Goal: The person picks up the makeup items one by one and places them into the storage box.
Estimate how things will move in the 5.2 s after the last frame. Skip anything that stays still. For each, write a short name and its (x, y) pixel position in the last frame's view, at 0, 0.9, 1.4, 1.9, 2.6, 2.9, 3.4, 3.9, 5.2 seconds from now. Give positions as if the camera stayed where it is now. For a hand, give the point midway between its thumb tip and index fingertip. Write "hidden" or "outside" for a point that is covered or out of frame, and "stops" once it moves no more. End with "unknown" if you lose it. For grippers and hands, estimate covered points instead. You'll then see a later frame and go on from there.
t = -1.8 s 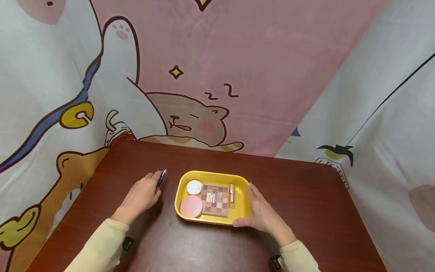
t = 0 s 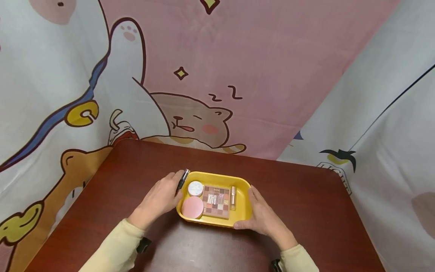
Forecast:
slim black makeup pen: (181, 181) (201, 188) (212, 193) (220, 195) (232, 195) (234, 195) (237, 197) (239, 198) hidden
left hand: (187, 182) (206, 189) (218, 193) (226, 196) (236, 198) (239, 195) (242, 197) (243, 199) (247, 205)

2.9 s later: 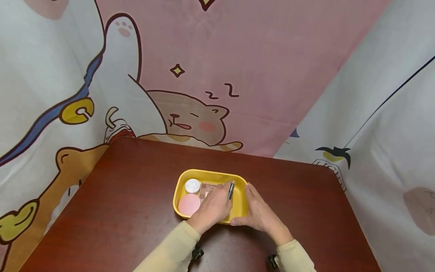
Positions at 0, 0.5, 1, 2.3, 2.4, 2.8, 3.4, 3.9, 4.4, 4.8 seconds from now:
slim black makeup pen: (230, 193) (234, 194) (236, 196) hidden hidden hidden hidden (235, 204) stops
left hand: (236, 192) (239, 194) (240, 197) (244, 203) (244, 203) (243, 204) (244, 205) (242, 204) (236, 202) (230, 204)

